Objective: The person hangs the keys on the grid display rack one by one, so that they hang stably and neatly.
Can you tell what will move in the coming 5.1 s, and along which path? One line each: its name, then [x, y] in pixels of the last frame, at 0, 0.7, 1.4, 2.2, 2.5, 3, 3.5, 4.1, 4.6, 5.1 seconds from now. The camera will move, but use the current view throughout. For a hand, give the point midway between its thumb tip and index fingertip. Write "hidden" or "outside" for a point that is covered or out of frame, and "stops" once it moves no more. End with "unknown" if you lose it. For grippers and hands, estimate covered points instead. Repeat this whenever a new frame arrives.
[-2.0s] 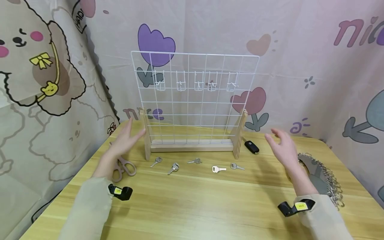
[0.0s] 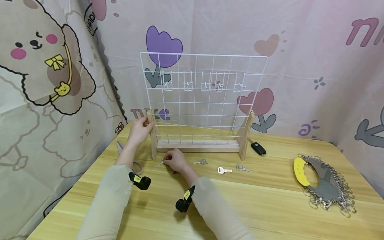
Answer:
small silver key: [161, 163] [168, 159] [178, 124] [160, 97] [164, 98] [166, 95] stops
right hand: [159, 163] [167, 154] [175, 117] [159, 85] [161, 86] [172, 101] [187, 135] [180, 164] [176, 169] [175, 171]

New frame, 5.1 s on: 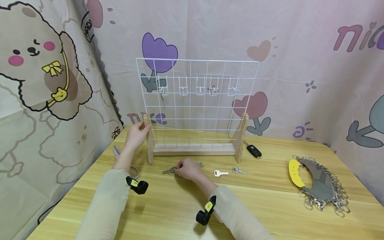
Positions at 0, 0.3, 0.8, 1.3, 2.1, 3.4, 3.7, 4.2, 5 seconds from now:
key with large ring: [170, 171] [171, 170] [171, 167] [179, 166] [196, 135] [183, 98] stops
right hand: [172, 174] [171, 171] [171, 168] [174, 166] [190, 129] [179, 87] [179, 90] [185, 103] [205, 147]

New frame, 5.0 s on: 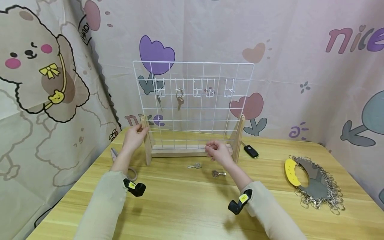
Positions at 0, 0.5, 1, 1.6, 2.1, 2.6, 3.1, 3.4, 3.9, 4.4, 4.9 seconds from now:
silver key with small ring: [195, 166] [195, 166] [195, 166] [204, 157] [204, 145] [199, 119] [196, 103] stops
right hand: [202, 147] [196, 165] [197, 166] [200, 154] [201, 139] [196, 109] [194, 92] [195, 91] [195, 97] [205, 120] [216, 153]

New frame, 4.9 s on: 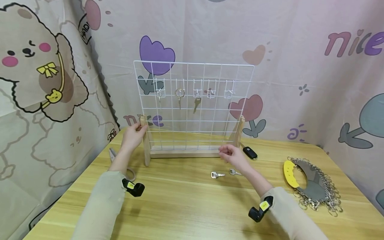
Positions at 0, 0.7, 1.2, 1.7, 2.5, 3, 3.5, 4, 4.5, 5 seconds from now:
long shiny silver key: [217, 175] [216, 174] [216, 175] [217, 168] [224, 160] [220, 135] [211, 109] [211, 103] stops
right hand: [216, 154] [211, 180] [211, 180] [215, 171] [220, 156] [218, 126] [210, 97] [210, 89] [210, 95] [220, 112]

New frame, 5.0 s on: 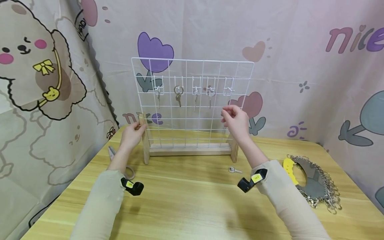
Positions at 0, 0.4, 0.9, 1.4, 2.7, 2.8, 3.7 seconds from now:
square-headed silver key: [235, 170] [235, 170] [235, 170] [233, 169] [242, 140] [243, 132] [237, 99]
right hand: [219, 110] [228, 141] [232, 164] [228, 168] [236, 133] [237, 125] [231, 88]

